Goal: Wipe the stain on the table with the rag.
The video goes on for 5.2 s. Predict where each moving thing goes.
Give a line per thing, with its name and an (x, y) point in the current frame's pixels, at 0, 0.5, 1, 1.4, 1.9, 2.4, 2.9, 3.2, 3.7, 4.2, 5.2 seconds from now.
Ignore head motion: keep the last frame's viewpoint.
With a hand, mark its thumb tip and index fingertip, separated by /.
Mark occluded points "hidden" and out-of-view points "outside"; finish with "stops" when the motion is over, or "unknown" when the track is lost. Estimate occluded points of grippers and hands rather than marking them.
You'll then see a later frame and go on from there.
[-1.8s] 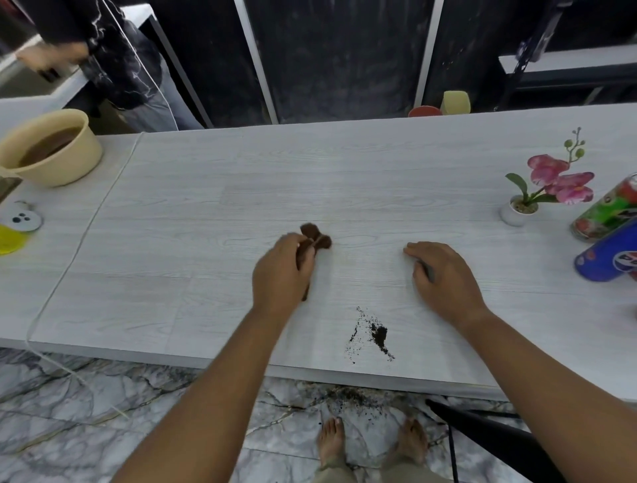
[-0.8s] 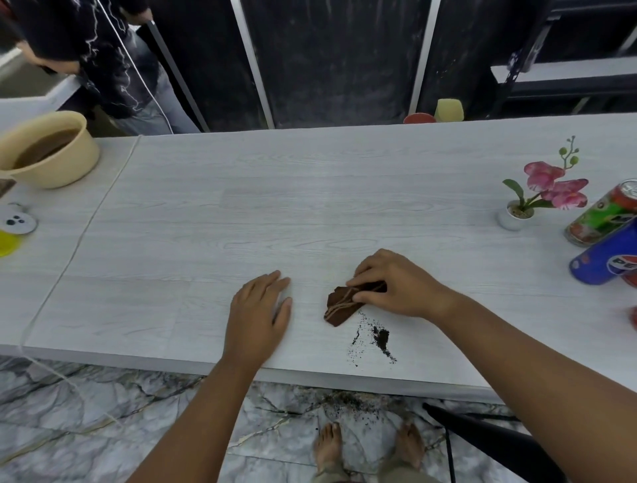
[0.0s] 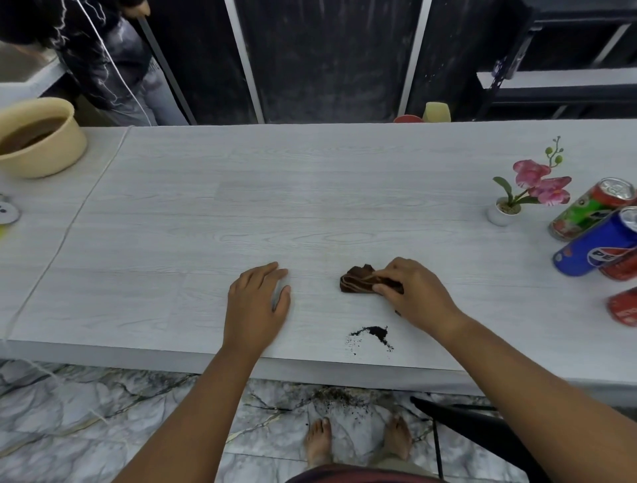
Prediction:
brown rag: (366, 282) (411, 297) (370, 343) (356, 304) (357, 356) (365, 306) (363, 336) (365, 269) (352, 351) (344, 286) (358, 313)
left hand: (283, 289)/(281, 272) (282, 290)/(281, 272) (281, 292)/(280, 272) (281, 294)/(280, 273) (281, 293)/(280, 274) (280, 294)/(279, 274) (281, 294)/(279, 274) (280, 294)/(280, 274) (280, 293)/(279, 274) (280, 293)/(279, 274) (317, 314)/(316, 286)
right hand: (376, 291)/(373, 277) (419, 302)/(419, 293) (376, 344)/(372, 333) (365, 308)/(362, 294) (370, 357)/(362, 342) (374, 314)/(370, 300) (371, 334)/(365, 326) (375, 271)/(371, 262) (362, 352)/(353, 340) (352, 295)/(349, 281) (377, 338)/(389, 302)

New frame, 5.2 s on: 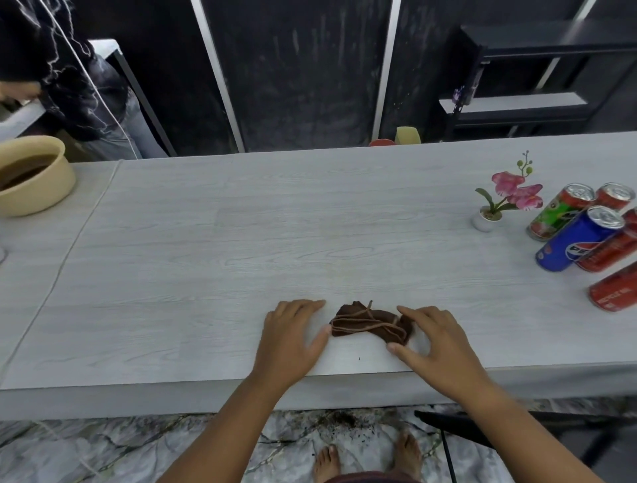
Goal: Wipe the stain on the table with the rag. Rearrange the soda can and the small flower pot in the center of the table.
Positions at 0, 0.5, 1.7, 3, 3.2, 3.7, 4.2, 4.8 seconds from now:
brown rag: (370, 323) (410, 325) outside hidden hidden outside hidden hidden
blue Pepsi can: (578, 239) (578, 239) (578, 239) (578, 239) (578, 239) (578, 239) (557, 241) (434, 236)
red Coca-Cola can: (615, 289) (615, 289) (615, 289) (615, 289) (615, 289) (629, 282) (610, 273) (478, 244)
left hand: (331, 328)/(326, 300) (389, 328)/(393, 316) outside (569, 374)/(574, 360) (537, 345)/(539, 331) (579, 276)/(549, 235) (556, 265)/(532, 233) (439, 261)/(419, 235)
right hand: (392, 345)/(398, 309) (433, 339)/(431, 328) outside outside (629, 388)/outside (607, 302)/outside (582, 288)/(608, 274) (459, 268)/(478, 246)

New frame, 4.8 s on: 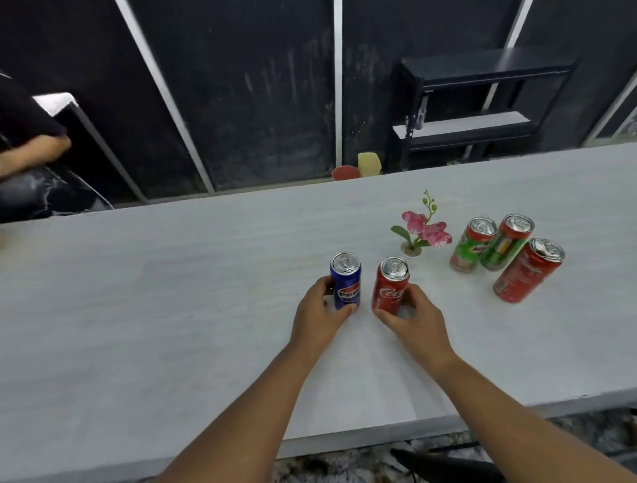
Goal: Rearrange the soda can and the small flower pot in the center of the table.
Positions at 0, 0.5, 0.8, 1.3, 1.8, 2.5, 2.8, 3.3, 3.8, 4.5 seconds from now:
blue Pepsi can: (345, 282) (271, 282) (249, 279) (241, 282) stops
red Coca-Cola can: (390, 286) (318, 275) (294, 274) (290, 275) stops
red Coca-Cola can: (529, 271) (529, 271) (529, 271) (529, 271) (529, 271) (529, 271) (528, 270) (517, 271) (452, 284) (335, 273)
green Milo can: (473, 244) (473, 244) (473, 244) (473, 244) (473, 244) (473, 244) (474, 243) (465, 252) (380, 297) (197, 320)
left hand: (354, 307)/(335, 280) (283, 307)/(266, 281) (261, 305)/(244, 279) (251, 307)/(238, 280) (275, 358)/(265, 337) (450, 302)/(432, 269) (477, 273)/(449, 240) (468, 276)/(452, 255) (384, 323)/(370, 296) (218, 339)/(201, 320)
right hand: (372, 313)/(389, 289) (306, 303)/(324, 279) (283, 302)/(301, 277) (278, 304)/(301, 275) (339, 330)/(355, 300) (503, 303)/(554, 297) (503, 281)/(544, 263) (489, 292)/(513, 282) (424, 312)/(446, 298) (320, 301)/(340, 282)

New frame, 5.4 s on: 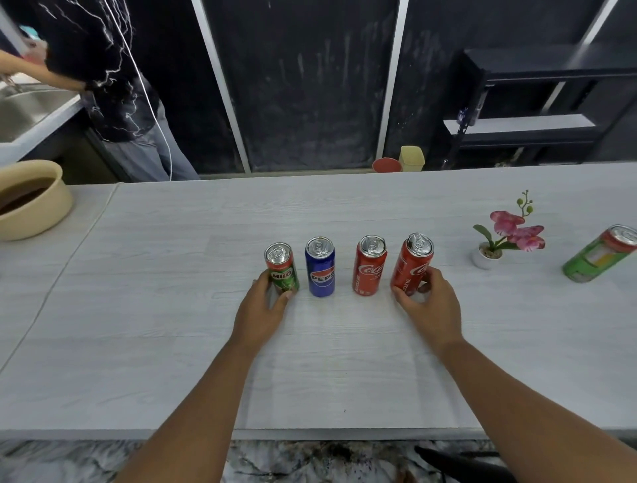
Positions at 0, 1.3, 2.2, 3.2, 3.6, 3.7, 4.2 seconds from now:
green Milo can: (600, 254) (600, 254) (600, 254) (568, 273) (474, 273) (460, 267) (458, 266)
left hand: (292, 290)/(278, 269) (306, 340)/(288, 315) (443, 335)/(449, 324) (435, 340)/(440, 325) (383, 370)/(380, 341) stops
right hand: (394, 291)/(417, 273) (402, 310)/(435, 278) (567, 285)/(622, 266) (540, 295)/(557, 283) (457, 296)/(470, 277) (447, 292)/(460, 273) (444, 288)/(458, 270)

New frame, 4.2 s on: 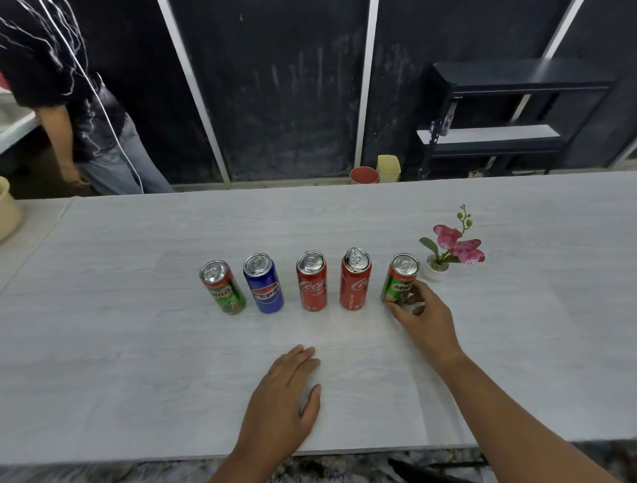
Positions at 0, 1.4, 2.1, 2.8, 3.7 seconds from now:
small white pot with pink orchid: (436, 267) (440, 267) (430, 338) (320, 339) (316, 347)
left hand: (318, 389)/(318, 360) (318, 387)/(317, 360) (277, 384)/(277, 356) (253, 383)/(256, 354) (252, 383)/(257, 355)
right hand: (387, 302)/(400, 284) (427, 270)/(440, 272) (415, 346)/(426, 343) (310, 354)/(327, 344) (308, 364)/(324, 341)

